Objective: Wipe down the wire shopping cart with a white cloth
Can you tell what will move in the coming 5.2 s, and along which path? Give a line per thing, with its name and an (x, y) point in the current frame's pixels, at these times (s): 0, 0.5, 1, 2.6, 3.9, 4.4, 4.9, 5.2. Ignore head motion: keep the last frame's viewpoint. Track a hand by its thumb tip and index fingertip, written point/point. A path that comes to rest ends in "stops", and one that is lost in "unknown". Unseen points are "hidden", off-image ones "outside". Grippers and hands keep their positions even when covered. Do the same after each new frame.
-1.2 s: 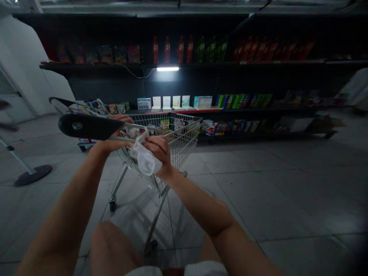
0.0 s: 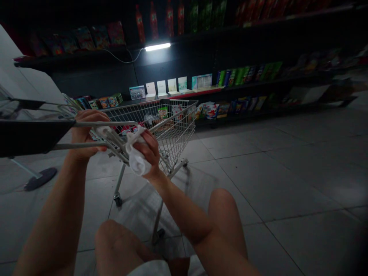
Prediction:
wire shopping cart: (147, 142) (148, 149) (148, 143) (130, 145) (134, 147) (142, 144) stops
white cloth: (137, 153) (164, 189) (165, 151) (116, 123) (150, 176) (150, 176) (139, 165) (130, 154)
left hand: (106, 151)/(110, 128) (105, 151)/(111, 129) (106, 148)/(112, 127) (87, 139)/(70, 121) (114, 127)/(107, 129) (146, 126)/(140, 130) unknown
right hand: (130, 154)/(129, 145) (164, 189)/(163, 183) (157, 152)/(158, 143) (116, 128)/(122, 131) (152, 177)/(147, 172) (148, 176)/(146, 172) unknown

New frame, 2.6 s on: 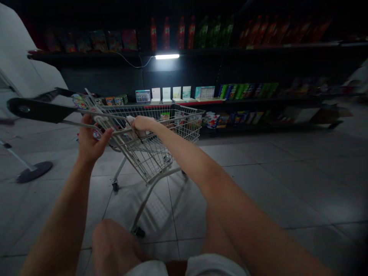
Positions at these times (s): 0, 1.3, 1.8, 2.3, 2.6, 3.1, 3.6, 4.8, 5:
white cloth: (131, 121) (155, 176) (155, 176) (147, 163) (140, 152) (134, 144) (141, 146) (158, 180) (161, 176)
left hand: (110, 132)/(96, 114) (132, 124)/(123, 125) (160, 126)/(151, 130) unknown
right hand: (131, 126)/(135, 129) (157, 177)/(152, 171) (153, 176)/(151, 171) unknown

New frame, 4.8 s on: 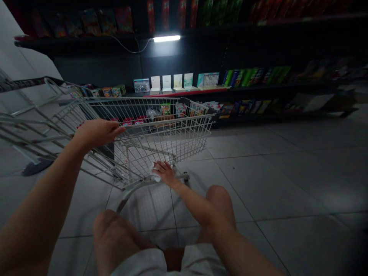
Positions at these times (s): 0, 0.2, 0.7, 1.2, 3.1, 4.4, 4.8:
wire shopping cart: (141, 142) (141, 142) (142, 143) (135, 144) (140, 141) (127, 148) (127, 146)
white cloth: (156, 173) (159, 170) (156, 158) (154, 143) (201, 134) (142, 130) (184, 121)
left hand: (124, 131)/(116, 135) (123, 131)/(114, 134) (123, 131)/(115, 133) (122, 130)/(114, 134) (122, 130)/(112, 132) (114, 134)/(106, 135) (113, 134)/(103, 137)
right hand: (156, 171)/(151, 171) (159, 169)/(154, 171) (156, 160)/(153, 156) (157, 147)/(151, 141) (198, 137)/(198, 131) (149, 132)/(141, 125) (188, 124)/(182, 118)

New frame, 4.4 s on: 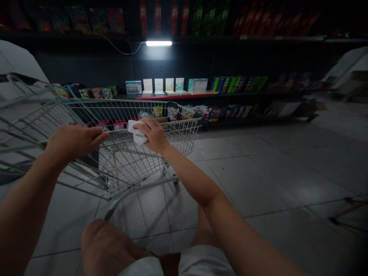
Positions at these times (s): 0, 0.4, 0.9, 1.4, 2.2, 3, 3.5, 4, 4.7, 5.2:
wire shopping cart: (121, 151) (121, 149) (122, 146) (121, 149) (112, 149) (109, 150) (109, 146) (110, 147) (113, 146) (118, 145)
white cloth: (137, 132) (178, 123) (194, 118) (188, 133) (181, 155) (176, 183) (166, 171) (170, 162) (178, 149) (172, 136)
left hand: (107, 136)/(97, 137) (106, 136)/(94, 139) (107, 135)/(95, 134) (114, 132)/(102, 134) (162, 160)/(146, 160) (161, 160)/(149, 156) (167, 163)/(152, 154) (164, 164)/(150, 155) (161, 166)/(146, 160) (161, 168)/(145, 164)
right hand: (144, 134)/(136, 126) (182, 126)/(177, 120) (195, 119)/(194, 120) (193, 138)/(185, 128) (178, 154)/(174, 147) (177, 177)/(175, 172) (159, 156)/(156, 155) unknown

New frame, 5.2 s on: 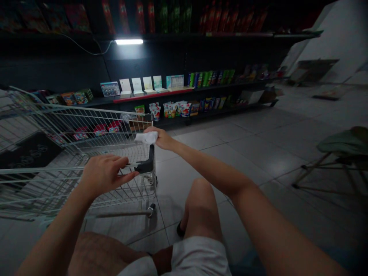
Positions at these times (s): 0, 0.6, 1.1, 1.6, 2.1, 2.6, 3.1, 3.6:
wire shopping cart: (83, 157) (87, 158) (93, 158) (95, 154) (96, 150) (107, 143) (113, 145) (112, 146)
white cloth: (147, 138) (149, 126) (150, 129) (138, 145) (131, 142) (141, 133) (147, 164) (134, 178)
left hand: (135, 173)/(119, 170) (127, 193)/(111, 193) (103, 181)/(101, 181) unknown
right hand: (146, 137)/(142, 134) (151, 126)/(149, 125) (151, 128)/(149, 128) (144, 143)/(134, 140) (135, 146)/(132, 147) (139, 130)/(139, 129) (145, 174)/(141, 171) (138, 186)/(133, 188)

